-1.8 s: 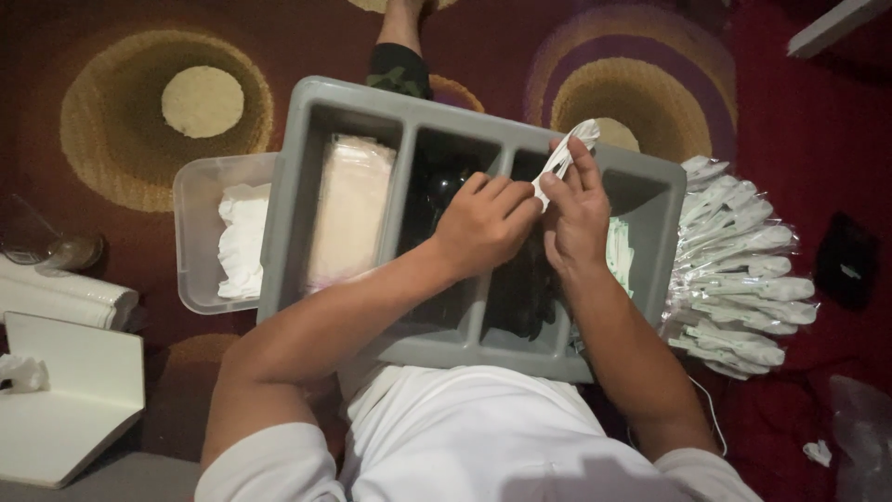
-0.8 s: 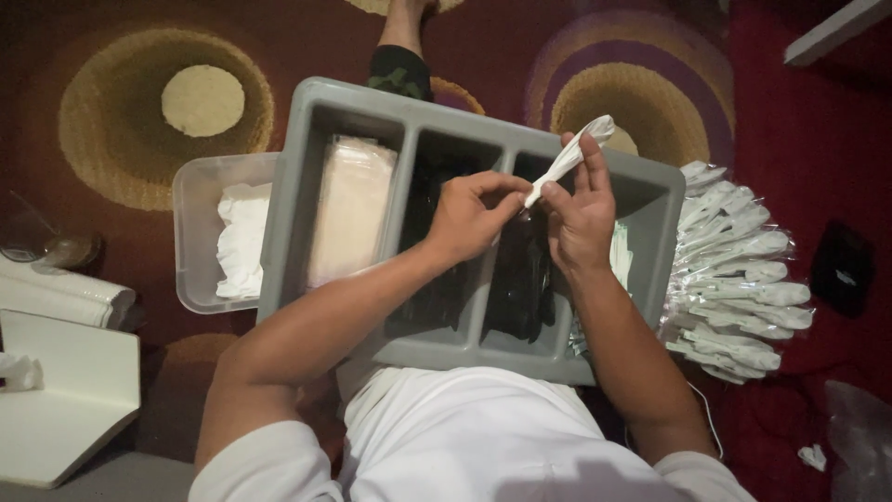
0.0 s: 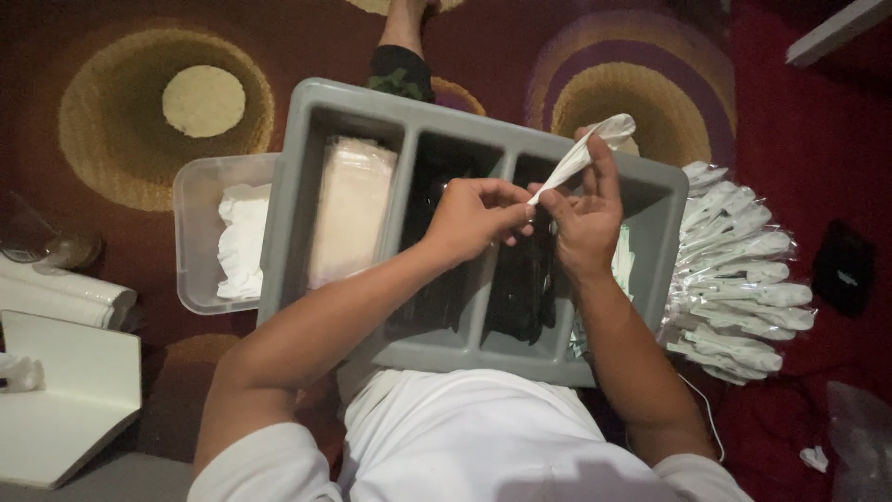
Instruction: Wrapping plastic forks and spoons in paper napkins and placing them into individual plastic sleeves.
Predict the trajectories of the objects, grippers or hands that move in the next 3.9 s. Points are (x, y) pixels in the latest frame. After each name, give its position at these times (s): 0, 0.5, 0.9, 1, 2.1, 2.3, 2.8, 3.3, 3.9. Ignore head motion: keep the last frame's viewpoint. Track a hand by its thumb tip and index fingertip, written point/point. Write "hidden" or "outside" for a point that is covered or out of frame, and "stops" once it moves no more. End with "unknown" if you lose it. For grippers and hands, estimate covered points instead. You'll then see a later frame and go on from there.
napkin-wrapped plastic cutlery: (578, 158) (605, 181) (609, 193) (611, 191) (551, 135) (550, 133) (552, 139) (551, 151) (666, 126)
left hand: (529, 215)/(530, 204) (537, 242)/(532, 243) (550, 252)/(540, 258) (552, 251)/(543, 258) (533, 211)/(515, 219) (534, 201)/(517, 218) (529, 204)/(519, 220) (525, 214)/(514, 223) (507, 190)/(500, 194)
right hand: (538, 193)/(596, 137) (564, 221)/(630, 165) (562, 235)/(623, 174) (565, 235)/(626, 174) (535, 182)/(557, 115) (534, 189)/(555, 115) (537, 193)/(558, 123) (535, 201)/(560, 134) (629, 169)/(688, 107)

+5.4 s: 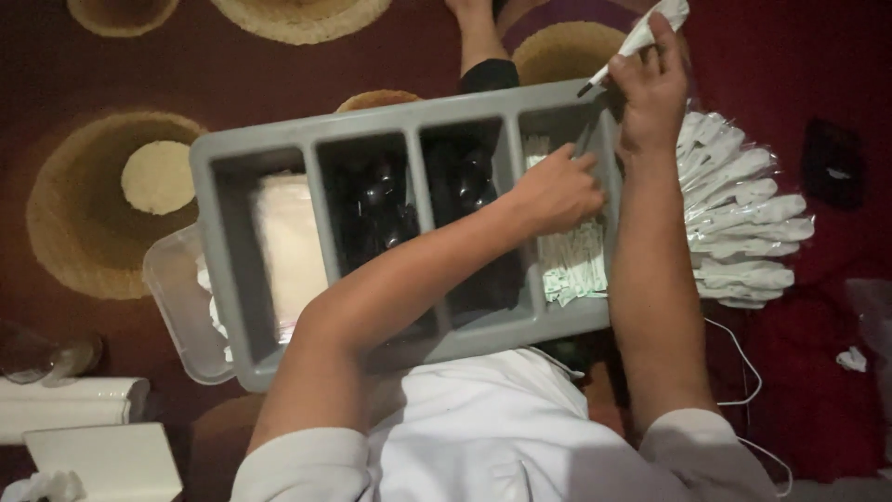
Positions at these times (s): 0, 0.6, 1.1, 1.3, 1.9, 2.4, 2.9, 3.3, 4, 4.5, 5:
napkin-wrapped plastic cutlery: (634, 45) (627, 26) (496, 106) (489, 111) (490, 110) (478, 123) (486, 116) (483, 114) (484, 115) (485, 112) (492, 141)
paper-wrapped toothpick: hidden (474, 143) (479, 145) (476, 147) (480, 148) (474, 155) (479, 153) (476, 149) (475, 151) (474, 154) (481, 187)
clear plastic sleeve: hidden hidden hidden hidden hidden hidden hidden (315, 223) (323, 223) (281, 239) (419, 166)
left hand: (586, 204)/(580, 201) (470, 153)/(472, 128) (474, 150)/(478, 134) (483, 149)/(478, 131) (478, 158)/(479, 144) (384, 153)/(372, 129) (265, 276)/(256, 249) (319, 215)/(314, 213) (317, 230)/(314, 232) (269, 176)/(256, 135) (407, 136)/(407, 105)
right hand: (617, 68)/(654, 17) (590, 75)/outside (494, 161)/(496, 88) (491, 164)/(493, 91) (488, 143)/(490, 89) (487, 148)/(480, 99) (495, 140)/(490, 95) (489, 140)/(484, 93) (489, 139)/(487, 91) (492, 145)/(487, 91) (487, 178)/(494, 122)

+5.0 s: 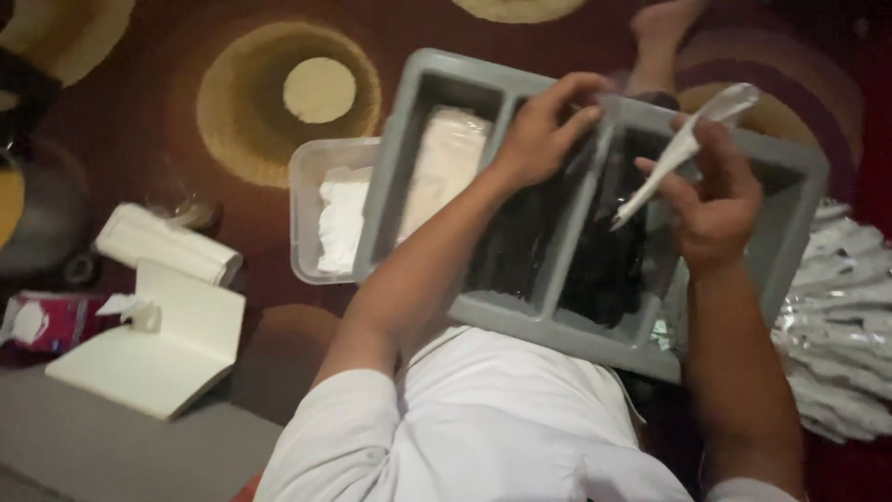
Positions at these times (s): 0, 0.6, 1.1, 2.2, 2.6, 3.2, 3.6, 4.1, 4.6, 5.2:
napkin-wrapped plastic cutlery: (680, 151) (654, 164) (643, 162) (658, 164) (593, 204) (593, 203) (602, 198) (602, 204) (609, 189) (603, 187)
paper-wrapped toothpick: (645, 191) (628, 205) (618, 203) (629, 207) (587, 242) (588, 240) (598, 237) (601, 237) (608, 230) (604, 230)
clear plastic sleeve: (591, 151) (597, 151) (602, 164) (572, 131) (568, 117) (585, 144) (590, 152) (591, 164) (599, 152) (592, 150)
left hand: (590, 118)/(607, 89) (576, 130)/(585, 93) (584, 133)/(595, 90) (590, 138)/(585, 132) (572, 109)/(571, 102) (596, 151)/(590, 138) (596, 160)/(595, 150) (591, 192)/(588, 188) (589, 184)/(589, 169) (611, 204)/(602, 163)
right hand: (652, 186)/(697, 132) (643, 201)/(671, 146) (631, 198)/(656, 142) (638, 196)/(673, 137) (603, 238)/(604, 187) (600, 233)/(597, 189) (607, 228)/(645, 158) (605, 231)/(648, 138) (610, 222)/(656, 137) (611, 220)/(662, 137)

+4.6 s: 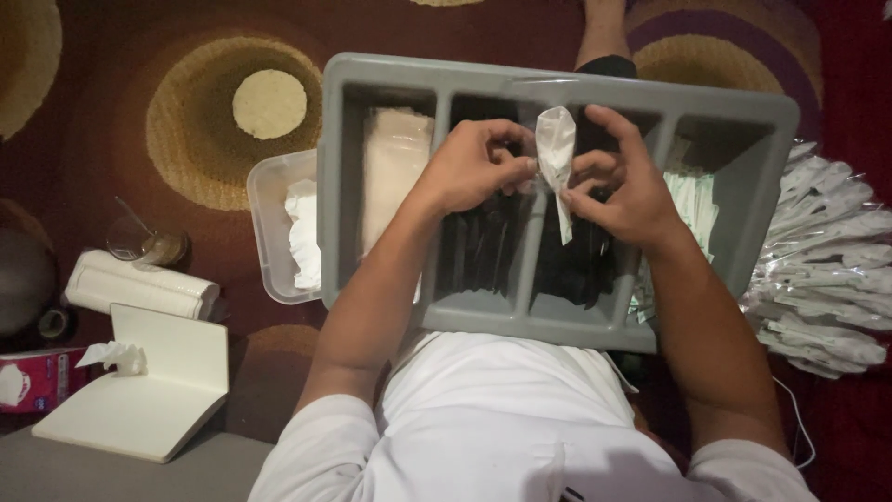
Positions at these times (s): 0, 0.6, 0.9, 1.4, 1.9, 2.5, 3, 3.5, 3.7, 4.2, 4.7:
napkin-wrapped plastic cutlery: (557, 167) (554, 165) (552, 151) (525, 117) (532, 111) (514, 111) (511, 100) (494, 95) (484, 91) (479, 90) (473, 81)
paper-wrapped toothpick: (563, 209) (561, 209) (565, 195) (548, 148) (552, 139) (534, 131) (531, 129) (518, 123) (508, 115) (503, 114) (494, 106)
clear plastic sleeve: (541, 131) (535, 129) (531, 117) (499, 92) (510, 90) (508, 96) (515, 100) (506, 101) (499, 98) (496, 98) (490, 95)
left hand: (533, 168)/(534, 150) (563, 182)/(550, 141) (567, 168)/(549, 147) (553, 124)/(527, 121) (566, 139)/(541, 129) (562, 142)/(545, 150) (573, 150)/(542, 170) (565, 138)/(539, 158) (551, 127)/(534, 139) (554, 123)/(532, 144) (547, 114)/(524, 135)
right hand: (566, 200)/(598, 106) (568, 198)/(603, 105) (574, 178)/(621, 101) (568, 177)/(569, 174) (574, 170)/(573, 171) (571, 178)/(568, 170) (575, 178)/(571, 176) (582, 163)/(580, 160) (583, 169)/(586, 160) (583, 164)/(580, 147) (585, 159)/(584, 153)

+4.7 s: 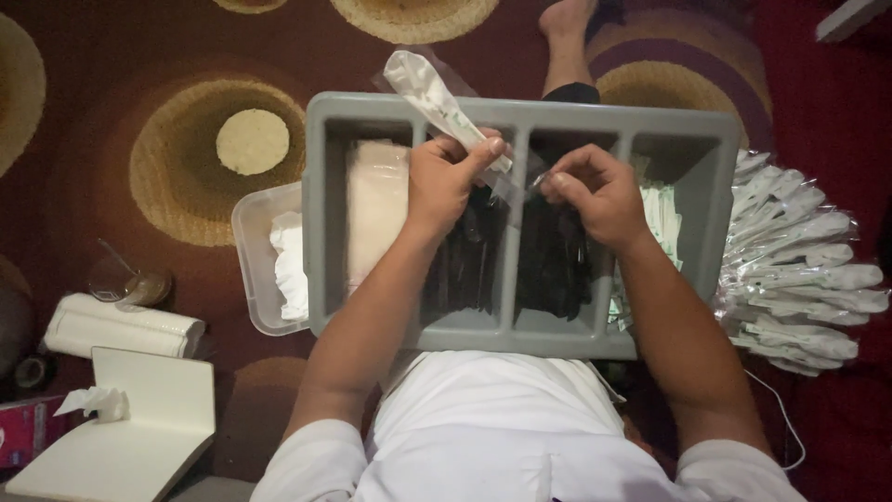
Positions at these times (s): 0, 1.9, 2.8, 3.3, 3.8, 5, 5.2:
napkin-wrapped plastic cutlery: (446, 112) hidden (825, 347) (801, 348) (791, 336) hidden hidden
clear plastic sleeve: (463, 124) hidden (816, 345) (795, 346) (784, 335) hidden hidden
left hand: (515, 139)/(495, 159) (518, 199)/(512, 180) (502, 192)/(499, 182) (505, 189)/(498, 181) (503, 189)/(498, 181) (533, 184)/(535, 183) (535, 191)/(536, 187)

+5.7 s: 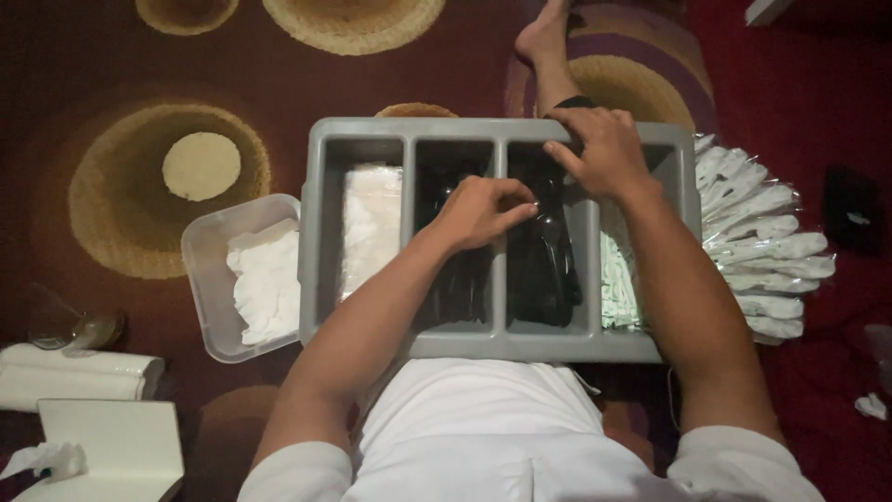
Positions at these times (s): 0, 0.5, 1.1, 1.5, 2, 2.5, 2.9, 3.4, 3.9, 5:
gray four-compartment cutlery tray: (499, 243) (500, 241) (501, 243) (500, 243) (499, 243) (500, 242) (501, 243) (499, 244) (499, 244) (521, 215)
left hand: (528, 209)/(528, 202) (528, 208)/(530, 202) (529, 210)/(528, 205) (529, 210)/(528, 205) (529, 210)/(529, 204) (527, 209)/(528, 205) (530, 211)/(528, 205) (528, 210)/(526, 204) (527, 210)/(527, 204) (237, 190)/(229, 192)
right hand: (550, 145)/(551, 114) (552, 143)/(553, 113) (551, 143)/(554, 114) (552, 143)/(554, 113) (550, 144)/(553, 114) (551, 145)/(553, 115) (550, 145)/(552, 114) (552, 144)/(554, 114) (551, 144)/(552, 114) (574, 137)/(567, 109)

